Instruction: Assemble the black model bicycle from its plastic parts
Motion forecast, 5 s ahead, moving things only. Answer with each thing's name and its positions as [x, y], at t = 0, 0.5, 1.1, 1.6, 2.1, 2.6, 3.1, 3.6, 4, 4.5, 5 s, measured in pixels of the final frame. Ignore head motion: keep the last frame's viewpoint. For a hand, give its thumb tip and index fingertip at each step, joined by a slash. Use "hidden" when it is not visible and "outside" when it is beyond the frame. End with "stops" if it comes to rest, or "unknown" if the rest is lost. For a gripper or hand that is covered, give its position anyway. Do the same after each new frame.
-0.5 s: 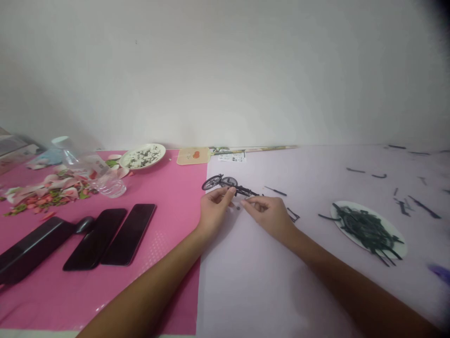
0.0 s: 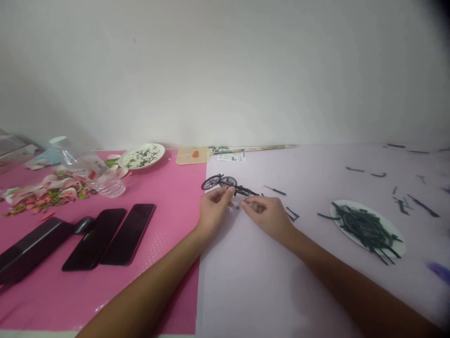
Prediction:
left hand: [235, 187]/[234, 193] [234, 187]/[234, 193] [240, 193]/[235, 192] [242, 195]/[234, 191] [240, 194]/[232, 191] [239, 192]/[231, 192] [234, 188]/[230, 193] [233, 186]/[229, 199] [236, 187]/[231, 197] stops
right hand: [242, 204]/[244, 209] [243, 202]/[254, 213] [247, 200]/[245, 199] [246, 201]/[245, 201] [247, 201]/[246, 201] [251, 198]/[250, 198] [253, 194]/[250, 196] [253, 196]/[249, 198] [254, 200]/[246, 199] [252, 200]/[245, 200] [250, 201]/[242, 203]

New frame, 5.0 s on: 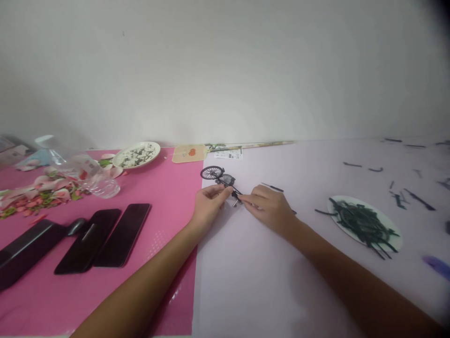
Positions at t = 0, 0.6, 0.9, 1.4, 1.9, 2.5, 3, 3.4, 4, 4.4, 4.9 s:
black model bicycle frame with front wheel: [222, 181] [224, 182] [225, 183] [226, 183] [214, 178] [203, 173] stops
black spoked model wheel: [226, 180] [226, 180] [226, 180] [226, 180] [226, 180] [226, 180] [234, 192] [238, 188] [240, 194] stops
left hand: [234, 187]/[228, 191] [237, 192]/[231, 191] [239, 193]/[232, 192] [238, 195]/[231, 189] [226, 186]/[220, 195] [214, 180]/[207, 177] [215, 182]/[209, 187] [216, 181]/[209, 179] stops
right hand: [247, 199]/[238, 201] [247, 201]/[243, 201] [250, 199]/[244, 201] [248, 203]/[246, 198] [243, 200]/[240, 196] [234, 207]/[230, 189] [234, 204]/[232, 197] [242, 190]/[238, 189] [244, 191]/[238, 187] [237, 205]/[233, 209] [242, 193]/[240, 194]

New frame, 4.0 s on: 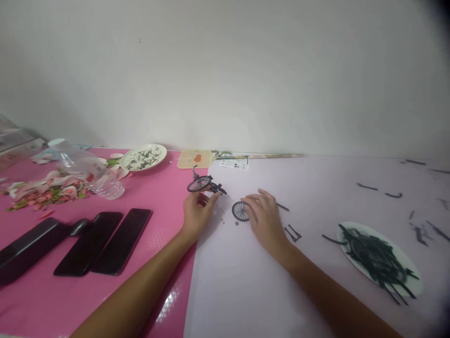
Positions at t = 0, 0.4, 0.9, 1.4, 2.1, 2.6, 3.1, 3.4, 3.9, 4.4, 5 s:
right hand: [246, 207]/[240, 202] [238, 221]/[234, 225] [245, 208]/[243, 209] [244, 209]/[240, 210] [237, 218]/[241, 210] [246, 209]/[242, 210] [245, 209]/[241, 211] [237, 218]/[240, 211] [237, 219]/[239, 210] [237, 217]/[239, 211] [245, 208]/[243, 201]

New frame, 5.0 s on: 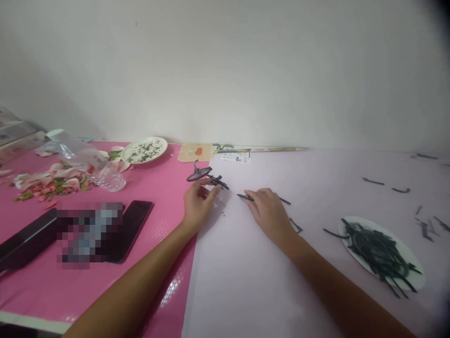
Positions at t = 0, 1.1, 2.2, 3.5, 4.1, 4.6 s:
black model bicycle frame with front wheel: [207, 177] [212, 179] [219, 186] [229, 191] [234, 192] [235, 193]
black spoked model wheel: [247, 197] [250, 199] [257, 195] [255, 203] [264, 205] [265, 206]
left hand: [219, 186]/[212, 182] [222, 188]/[215, 184] [233, 196]/[223, 192] [242, 210]/[233, 199] [240, 213]/[235, 202] [241, 215]/[237, 204]
right hand: [246, 201]/[244, 194] [251, 200]/[254, 185] [256, 198]/[258, 200] [256, 202]/[252, 205] [265, 204]/[259, 205] [265, 206]/[260, 205]

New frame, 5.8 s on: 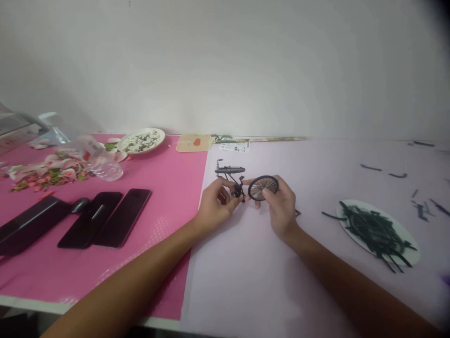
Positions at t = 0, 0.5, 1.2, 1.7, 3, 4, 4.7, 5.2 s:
black spoked model wheel: [263, 188] [253, 181] [243, 186] [247, 186] [248, 184] [250, 183] [247, 185] [246, 189]
left hand: [243, 197]/[235, 189] [239, 191]/[230, 185] [233, 193]/[230, 185] [234, 191]/[230, 185] [238, 191]/[233, 189] [240, 192]/[234, 197] [240, 191]/[230, 198] [238, 190]/[234, 186]
right hand: [263, 188]/[258, 186] [251, 184]/[248, 181] [243, 194]/[238, 186] [247, 191]/[246, 189] [248, 183]/[244, 182] [250, 182]/[245, 181] [245, 183]/[244, 186] [244, 187]/[243, 187]

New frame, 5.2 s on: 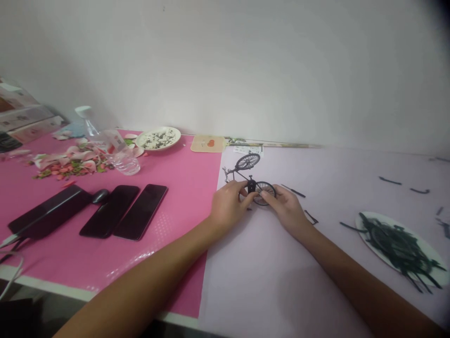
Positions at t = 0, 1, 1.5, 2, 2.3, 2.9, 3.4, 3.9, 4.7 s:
left hand: [256, 193]/[252, 189] [262, 191]/[257, 186] [259, 190]/[257, 188] [259, 192]/[257, 188] [258, 193]/[256, 185] [259, 192]/[256, 184] [262, 198]/[254, 179] stops

